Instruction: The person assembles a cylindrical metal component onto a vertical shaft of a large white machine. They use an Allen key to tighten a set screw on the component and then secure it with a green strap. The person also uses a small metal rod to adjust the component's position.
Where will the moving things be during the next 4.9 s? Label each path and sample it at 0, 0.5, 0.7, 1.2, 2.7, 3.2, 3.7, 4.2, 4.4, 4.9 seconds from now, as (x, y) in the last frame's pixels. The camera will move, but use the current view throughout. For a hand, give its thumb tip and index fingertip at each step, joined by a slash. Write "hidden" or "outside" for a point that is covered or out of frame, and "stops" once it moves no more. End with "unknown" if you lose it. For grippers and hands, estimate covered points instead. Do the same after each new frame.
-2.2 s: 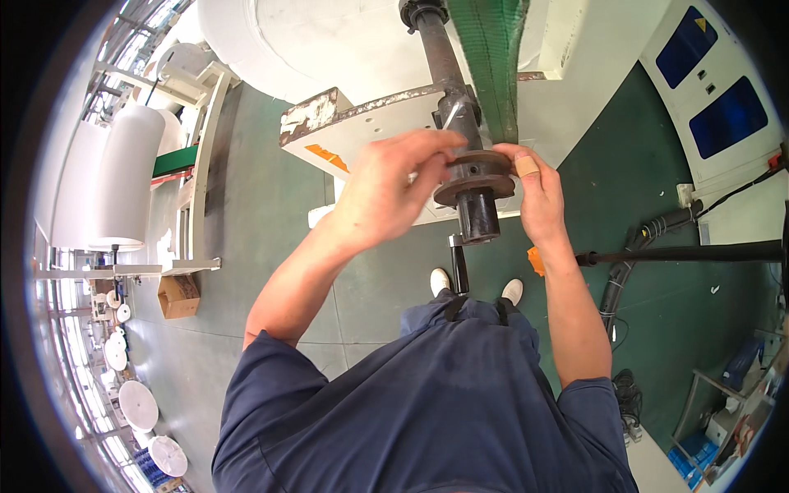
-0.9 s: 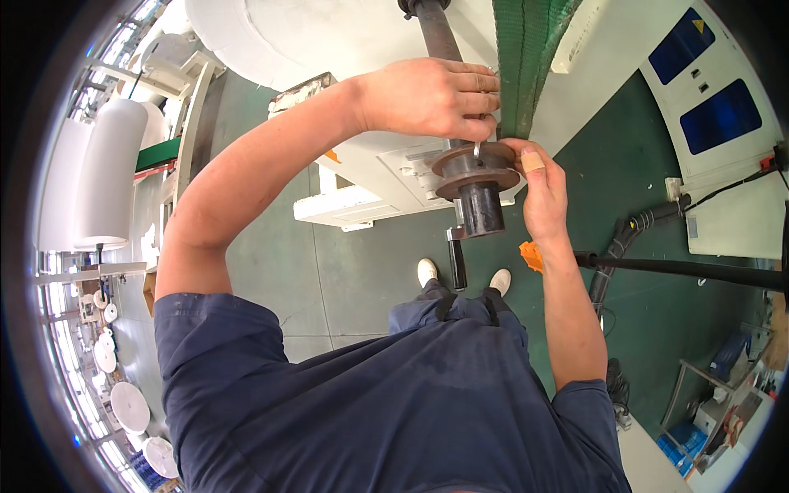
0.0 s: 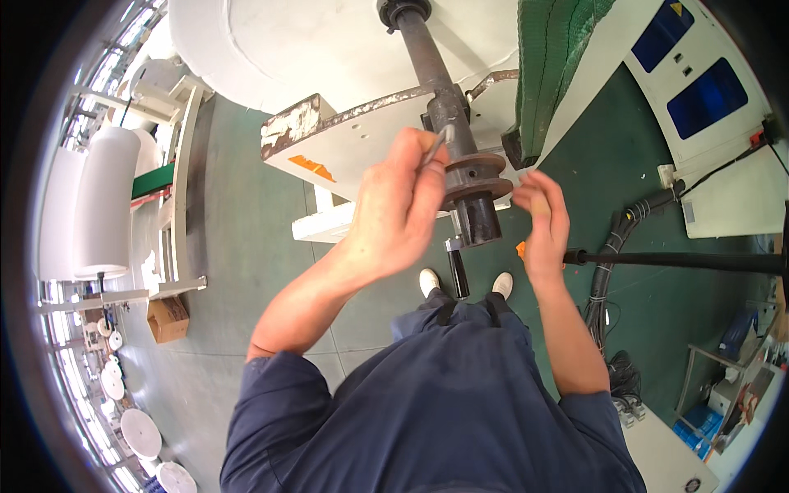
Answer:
silver Allen key: (436, 145) (464, 149) (456, 152) (466, 148) (492, 170) (446, 253) (437, 273) (447, 249) (420, 242) (415, 268)
crank with black handle: (457, 267) (454, 262) (453, 263) (453, 257) (493, 256) (489, 257) (492, 254) (504, 250) (461, 258) (494, 250)
left hand: (434, 167)/(438, 149) (468, 182)/(443, 160) (470, 181)/(440, 157) (482, 180)/(445, 159) (496, 201)/(460, 174) (449, 249)/(451, 261) (449, 265)/(462, 272) (451, 250)/(463, 260) (427, 245)/(436, 253) (422, 261)/(427, 261)
right hand: (532, 195)/(522, 182) (433, 268)/(435, 276) (431, 268)/(437, 275) (433, 258)/(446, 271) (483, 255)/(499, 249) (479, 262)/(482, 269) (489, 261)/(500, 265) (495, 256)/(508, 264) (463, 271)/(478, 276) (483, 257)/(494, 263)

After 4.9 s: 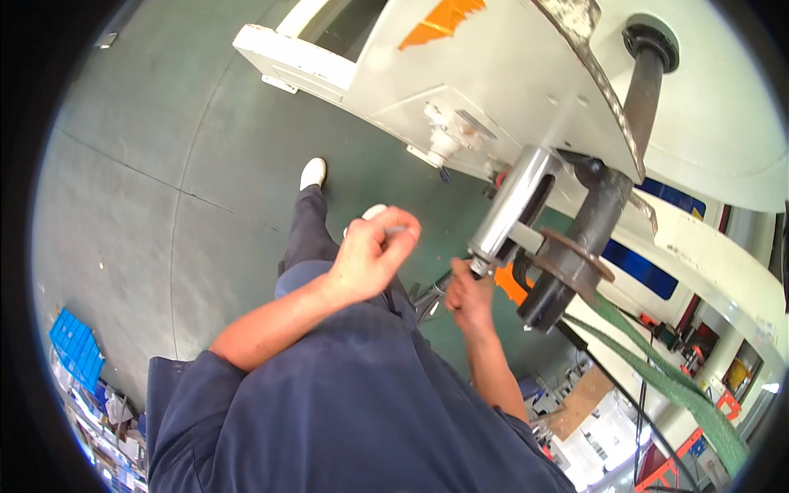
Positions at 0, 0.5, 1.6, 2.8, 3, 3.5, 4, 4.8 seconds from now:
silver Allen key: (394, 230) (486, 245) (575, 251) (581, 264) (611, 267) (621, 252) (644, 229) (639, 226)
crank with black handle: (476, 271) (495, 291) (478, 310) (478, 310) (478, 310) (478, 310) (478, 310) (446, 248)
left hand: (412, 232)/(413, 234) (503, 259)/(510, 214) (572, 249)/(569, 234) (594, 252)/(583, 236) (617, 263)/(593, 240) (632, 254)/(603, 223) (633, 245)/(603, 216) (626, 244)/(593, 220)
right hand: (452, 258)/(456, 271) (476, 276)/(477, 282) (629, 292)/(616, 264) (546, 299)/(537, 285) (553, 285)/(520, 261) (537, 270)/(523, 258) (536, 287)/(512, 272) (430, 250)/(429, 255)

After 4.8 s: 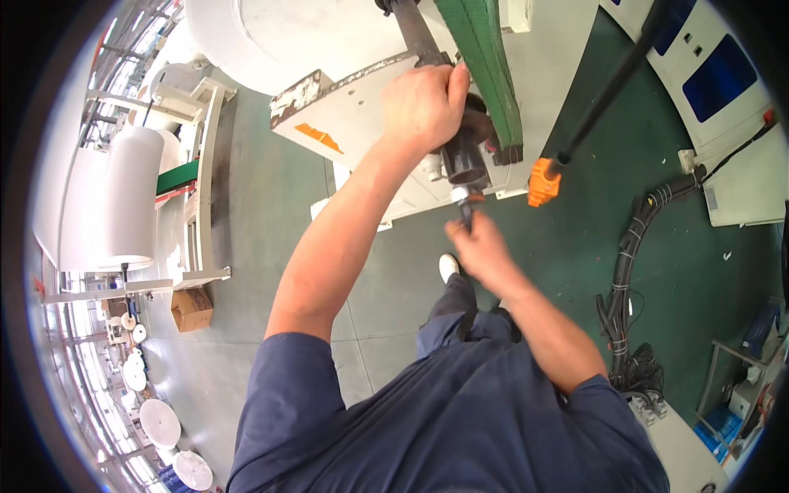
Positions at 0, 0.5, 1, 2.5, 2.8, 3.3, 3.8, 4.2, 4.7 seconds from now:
silver Allen key: (459, 58) (451, 72) (443, 87) (446, 93) (448, 95) (450, 106) (452, 116) (453, 124) (447, 128)
left hand: (465, 74)/(450, 97) (462, 73)/(449, 95) (421, 73)/(428, 105) (419, 90)/(434, 114) (416, 88)/(430, 111) (411, 98)/(423, 119) (408, 103)/(426, 127) (413, 103)/(426, 127) (424, 113)/(429, 126)
right hand: (454, 224)/(464, 230) (453, 227)/(464, 235) (487, 174)/(481, 180) (484, 74)/(487, 93) (479, 76)/(485, 93) (508, 81)/(484, 99) (492, 87)/(489, 105) (505, 93)/(492, 113) (519, 111)/(491, 126)

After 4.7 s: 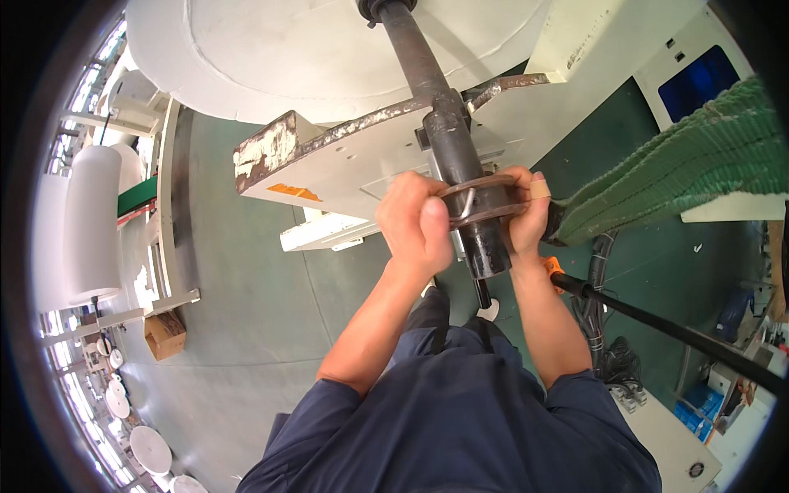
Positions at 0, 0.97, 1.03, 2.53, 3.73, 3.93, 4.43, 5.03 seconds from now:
silver Allen key: (466, 207) (410, 194) (407, 193) (447, 203) (480, 257) (481, 260) (428, 207) (450, 189)
double-flanged metal collar: (478, 201) (469, 206) (476, 207) (470, 202) (487, 193) (474, 188) (487, 186) (491, 188)
left hand: (441, 193)/(440, 198) (367, 177)/(396, 208) (367, 183)/(394, 209) (424, 180)/(429, 186) (471, 226)/(466, 218) (484, 260)/(471, 195) (412, 217)/(419, 208) (436, 209)/(436, 200)
right hand: (536, 172)/(502, 185) (541, 168)/(508, 179) (525, 174)/(503, 183) (521, 155)/(513, 172) (521, 157)/(514, 170) (517, 156)/(510, 169) (546, 156)/(519, 154) (551, 152)/(519, 173)

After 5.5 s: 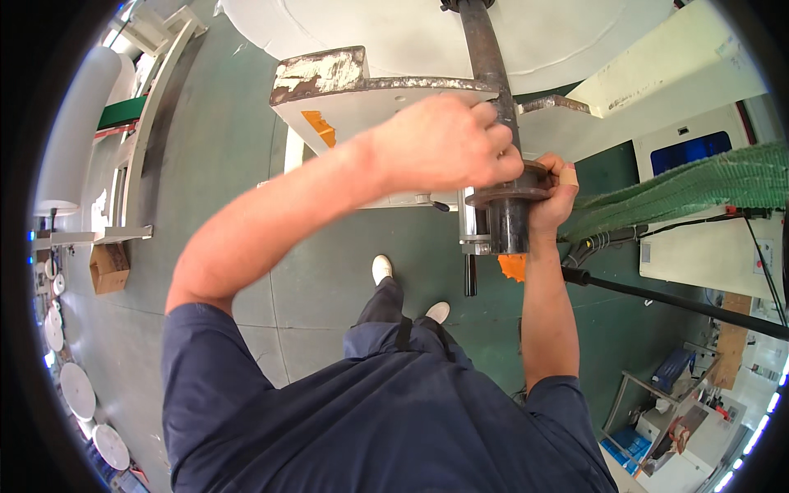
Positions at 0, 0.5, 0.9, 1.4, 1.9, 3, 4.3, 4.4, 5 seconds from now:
silver Allen key: (497, 175) (501, 180) (444, 163) (484, 182) hidden (474, 175) (472, 133) (473, 132) (513, 127)
left hand: (471, 157)/(488, 151) (485, 194)/(472, 188) (437, 177)/(429, 191) (469, 189)/(458, 184) (483, 152)/(485, 147) (457, 185)/(445, 179) (468, 147)/(467, 155) (471, 147)/(470, 156) (514, 147)/(497, 153)
right hand: (568, 164)/(535, 177) (565, 162)/(532, 174) (575, 160)/(546, 159) (588, 160)/(547, 158) (570, 153)/(537, 167) (565, 178)/(531, 171) (553, 160)/(538, 169) (553, 159)/(538, 168) (561, 177)/(542, 166)

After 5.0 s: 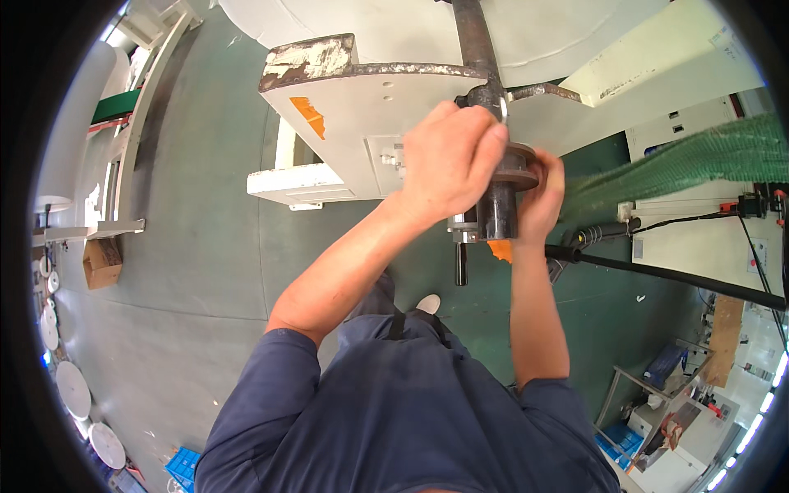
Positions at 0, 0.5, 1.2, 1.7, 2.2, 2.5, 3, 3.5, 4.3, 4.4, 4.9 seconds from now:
silver Allen key: (503, 112) (516, 135) (507, 149) (480, 152) (450, 155) (479, 151) (434, 167) (424, 148) (520, 152) (446, 156) (403, 134)
double-flanged metal collar: (513, 166) (514, 172) (509, 166) (504, 160) (493, 158) (498, 159) (494, 152) (493, 155) (512, 155) (486, 149) (497, 151)
crank with black handle: (461, 261) (470, 249) (471, 252) (449, 252) (483, 250) (492, 252) (453, 252) (490, 256) (452, 252) (492, 253) (462, 255)
left hand: (503, 131)/(486, 138) (517, 144)/(496, 142) (523, 175)/(496, 141) (493, 169)/(470, 140) (477, 181)/(453, 144) (500, 166)/(480, 129) (466, 180)/(454, 141) (455, 180)/(434, 120) (514, 168)/(506, 131) (469, 173)/(457, 129) (445, 162)/(422, 120)
right hand: (552, 166)/(533, 154) (455, 249)/(455, 249) (455, 259)/(458, 255) (432, 261)/(436, 257) (468, 255)/(471, 257) (475, 257)/(475, 258) (440, 256)/(446, 253) (473, 260)/(477, 263) (443, 257)/(449, 251) (475, 259)/(478, 255) (448, 267)/(453, 260)

